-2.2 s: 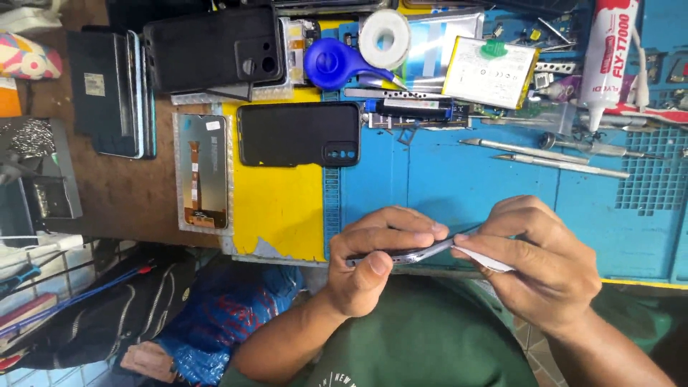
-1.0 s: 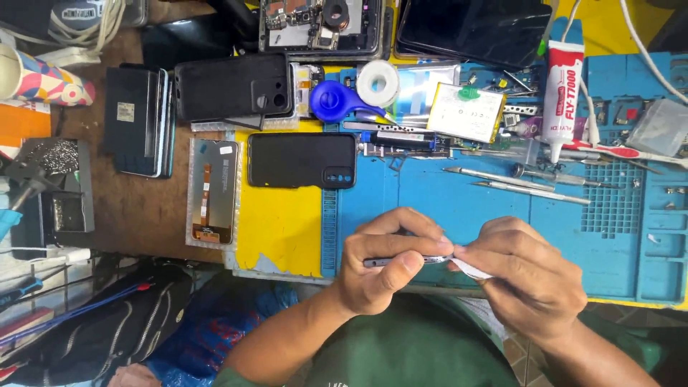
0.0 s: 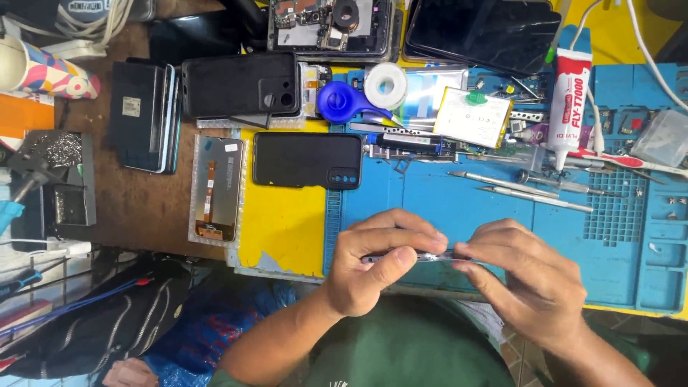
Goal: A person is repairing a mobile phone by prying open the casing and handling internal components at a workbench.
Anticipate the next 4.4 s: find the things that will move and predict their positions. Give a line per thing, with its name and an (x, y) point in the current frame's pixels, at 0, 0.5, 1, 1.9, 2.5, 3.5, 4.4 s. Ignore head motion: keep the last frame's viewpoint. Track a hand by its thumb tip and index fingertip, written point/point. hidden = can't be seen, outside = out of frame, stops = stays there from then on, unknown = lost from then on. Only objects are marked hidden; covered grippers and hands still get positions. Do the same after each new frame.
light blue smartphone: (414, 257) (418, 262) (421, 265) (426, 262) (435, 268) (438, 264) (460, 275)
white plastic pry card: (469, 260) (471, 276) (468, 277) (479, 274) (480, 282) (497, 282) (503, 290)
left hand: (411, 248)/(438, 247) (426, 254)/(445, 257) (427, 257)/(449, 260) (436, 254)/(456, 254) (447, 261)/(470, 260) (447, 257)/(470, 255) (475, 265)/(498, 255)
right hand: (457, 268)/(459, 252) (467, 269)/(464, 258) (464, 267)/(457, 258) (468, 269)/(471, 259) (483, 265)/(473, 265) (481, 279)/(490, 268) (512, 280)/(498, 271)

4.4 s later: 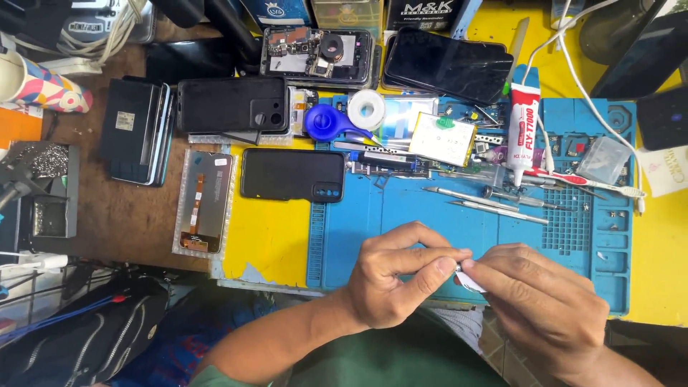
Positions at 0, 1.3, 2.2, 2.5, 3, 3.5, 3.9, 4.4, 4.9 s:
light blue smartphone: (434, 271) (410, 317) (404, 329) (406, 327) (411, 328) (416, 331) (418, 332) stops
white plastic pry card: (471, 283) (458, 314) (445, 313) (456, 314) (459, 322) (452, 319) (449, 316) (453, 319) (449, 323)
left hand: (447, 262)/(467, 253) (414, 257)/(456, 298) (409, 278)/(441, 316) (407, 280)/(442, 314) (411, 288)/(443, 321) (418, 293)/(445, 325) (424, 294)/(450, 327) (417, 293)/(447, 326) (422, 300)/(450, 330)
right hand: (479, 273)/(467, 266) (472, 310)/(463, 291) (457, 320)/(452, 307) (468, 319)/(470, 308) (463, 330)/(465, 317) (461, 329)/(452, 316) stops

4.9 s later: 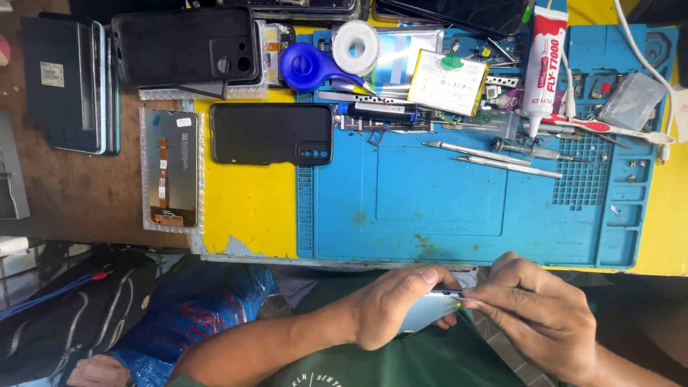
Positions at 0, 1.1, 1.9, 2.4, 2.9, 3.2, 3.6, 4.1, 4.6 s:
light blue smartphone: (428, 310) (423, 302) (432, 308) (430, 309) (430, 313) (423, 310) (410, 288) (379, 229) (380, 224)
white plastic pry card: (462, 298) (456, 287) (460, 302) (446, 294) (436, 293) (459, 288) (484, 282) (454, 229) (452, 222)
left hand: (431, 273)/(459, 301) (427, 266)/(455, 289) (441, 263)/(463, 308) (440, 263)/(454, 309) (441, 270)/(440, 307) (441, 252)/(458, 310) (383, 296)/(393, 277) (358, 230)/(367, 222) (360, 221)/(367, 216)
right hand: (472, 306)/(466, 290) (468, 298)/(459, 284) (473, 307)/(458, 289) (456, 307)/(443, 285) (446, 305)/(434, 284) (454, 291)/(441, 283) (481, 279)/(480, 272) (456, 220)/(458, 222) (449, 218)/(450, 219)

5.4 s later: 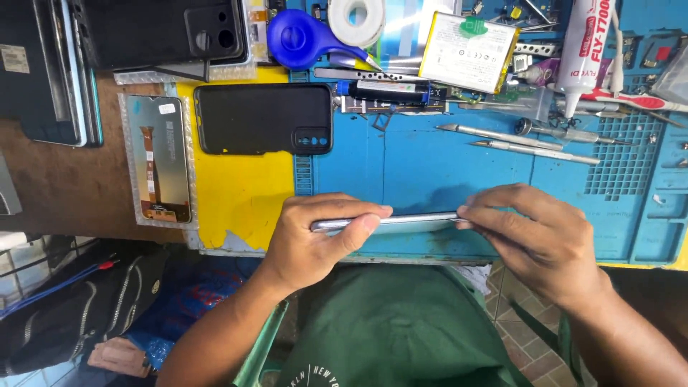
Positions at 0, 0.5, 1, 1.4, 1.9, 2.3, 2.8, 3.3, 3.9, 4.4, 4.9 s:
light blue smartphone: (387, 221) (388, 231) (391, 241) (390, 244) (381, 251) (386, 255) (387, 257) (386, 258) (385, 262) (382, 259) (385, 265)
white plastic pry card: (461, 220) (446, 232) (434, 241) (425, 246) (416, 252) (412, 258) (408, 260) (404, 263) (390, 268) (401, 261) (389, 272)
left hand: (374, 220)/(386, 215) (377, 228)/(399, 223) (375, 232)/(405, 227) (371, 236)/(408, 231) (355, 227)/(411, 236) (361, 234)/(411, 238) (363, 238)/(410, 238) (366, 237)/(413, 240) (368, 241)/(418, 241) (363, 231)/(425, 246) (370, 235)/(426, 241)
right hand: (468, 224)/(462, 212) (448, 236)/(447, 223) (441, 244)/(435, 233) (436, 247)/(428, 238) (430, 252)/(421, 243) (428, 256)/(416, 249) (427, 260)/(412, 251) (420, 265)/(409, 253) (408, 267)/(395, 257) (412, 263)/(405, 253) (405, 275)/(396, 265)

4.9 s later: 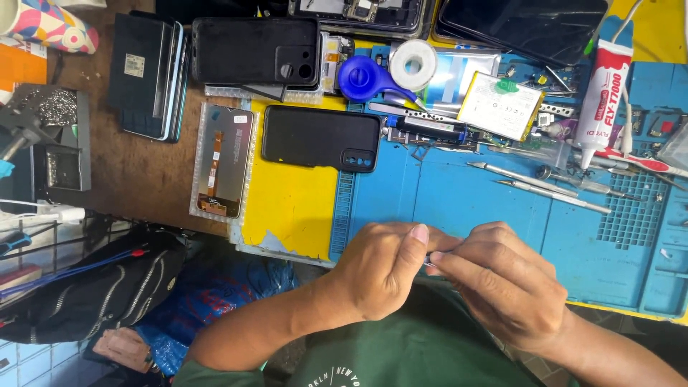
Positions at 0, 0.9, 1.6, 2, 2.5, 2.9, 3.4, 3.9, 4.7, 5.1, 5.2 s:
light blue smartphone: (427, 259) (428, 241) (453, 227) (494, 201) (495, 218) (491, 213) (477, 232) (484, 232) (500, 226) (494, 224) (493, 224)
white plastic pry card: (431, 264) (476, 245) (531, 237) (560, 219) (541, 232) (546, 244) (525, 262) (521, 254) (515, 250) (569, 228) (592, 216)
left hand: (420, 229)/(461, 248) (395, 207)/(432, 229) (389, 194)/(429, 212) (446, 204)/(459, 189) (475, 228)/(503, 209) (464, 228)/(511, 236) (524, 273)/(494, 247) (519, 267)/(485, 255) (525, 260)/(499, 249) (520, 258)/(494, 251) (519, 259)/(493, 253)
right hand: (445, 268)/(438, 259) (475, 253)/(474, 236) (511, 243)/(524, 218) (565, 240)/(581, 226) (540, 239)/(549, 235) (550, 248)/(559, 243) (534, 263)/(539, 263) (526, 259)/(537, 255) (510, 248)/(519, 242) (553, 225)/(568, 206) (591, 203)/(612, 188)

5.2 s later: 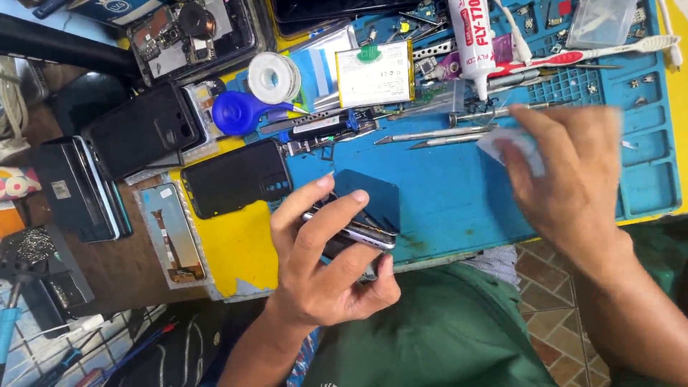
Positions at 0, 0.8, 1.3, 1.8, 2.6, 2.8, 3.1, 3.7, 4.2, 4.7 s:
silver craft knife: (468, 138) (462, 141) (458, 225) (440, 221) (438, 218) (436, 223) (437, 221) (435, 217) (426, 216) (433, 208)
left hand: (385, 258)/(371, 255) (391, 238)/(365, 256) (392, 240)/(368, 253) (393, 239)/(372, 248) (391, 239)/(377, 246) (390, 240)/(377, 245) (390, 242)/(378, 245) (387, 244)/(378, 247) (385, 245)/(378, 245) (381, 246)/(378, 246)
right hand: (499, 139)/(509, 117) (451, 138)/(462, 139) (449, 228)/(448, 214) (436, 225)/(426, 212) (439, 221)/(428, 209) (438, 224)/(426, 213) (438, 222)/(428, 211) (433, 221)/(425, 208) (427, 219)/(419, 207) (431, 210)/(423, 200)

